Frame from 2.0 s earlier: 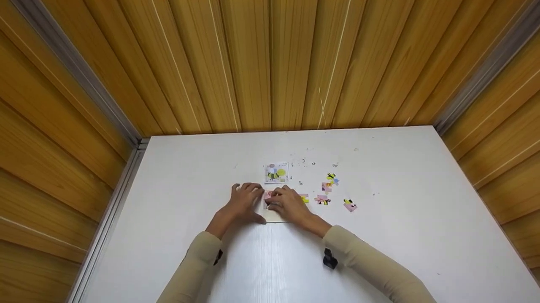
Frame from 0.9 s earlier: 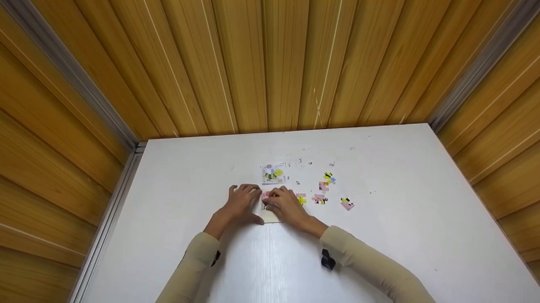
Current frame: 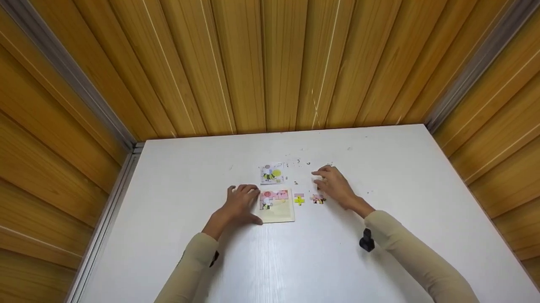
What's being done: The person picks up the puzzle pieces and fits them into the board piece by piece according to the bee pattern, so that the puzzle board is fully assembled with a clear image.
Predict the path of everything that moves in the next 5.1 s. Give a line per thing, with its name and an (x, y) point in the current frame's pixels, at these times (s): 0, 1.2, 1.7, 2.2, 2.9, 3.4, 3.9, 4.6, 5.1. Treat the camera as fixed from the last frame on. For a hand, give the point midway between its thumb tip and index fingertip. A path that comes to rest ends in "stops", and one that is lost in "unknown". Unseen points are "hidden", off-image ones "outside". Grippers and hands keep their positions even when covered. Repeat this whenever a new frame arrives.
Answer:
blue, yellow and black striped puzzle piece: hidden (332, 180) (336, 181) (337, 182) (338, 182) (337, 182) (337, 181) (319, 193) (299, 199)
right hand: (317, 181) (338, 183) (340, 185) (340, 183) (341, 183) (342, 185) (341, 185) (322, 195) (303, 202)

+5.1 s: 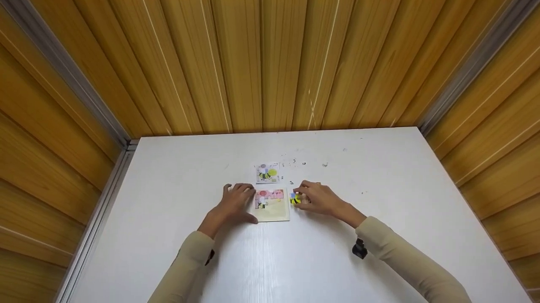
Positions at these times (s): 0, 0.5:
blue, yellow and black striped puzzle piece: (294, 199) (283, 202)
right hand: (299, 202) (287, 206)

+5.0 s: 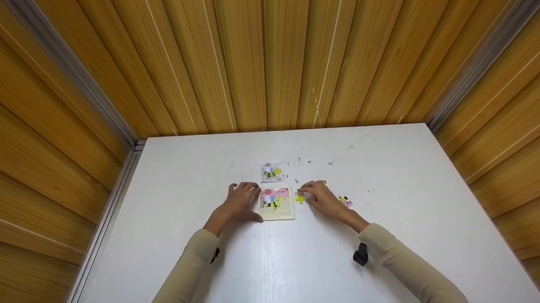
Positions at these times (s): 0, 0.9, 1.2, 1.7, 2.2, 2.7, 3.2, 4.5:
yellow and pink bee face puzzle piece: (300, 198) (303, 203) (302, 204) (302, 206) (299, 202) (288, 202) (282, 202) (281, 202)
right hand: (307, 198) (309, 204) (308, 205) (309, 208) (306, 204) (295, 205) (291, 204) (287, 204)

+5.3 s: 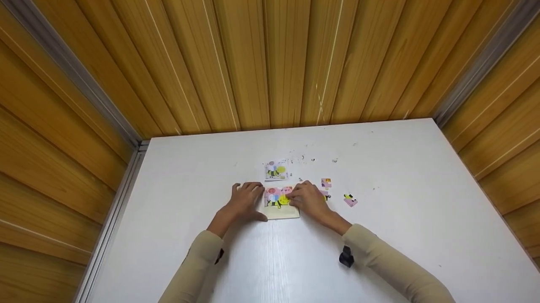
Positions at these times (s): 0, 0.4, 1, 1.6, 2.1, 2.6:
right hand: (292, 202) (297, 201) (343, 196) (353, 203) (352, 204) (349, 205)

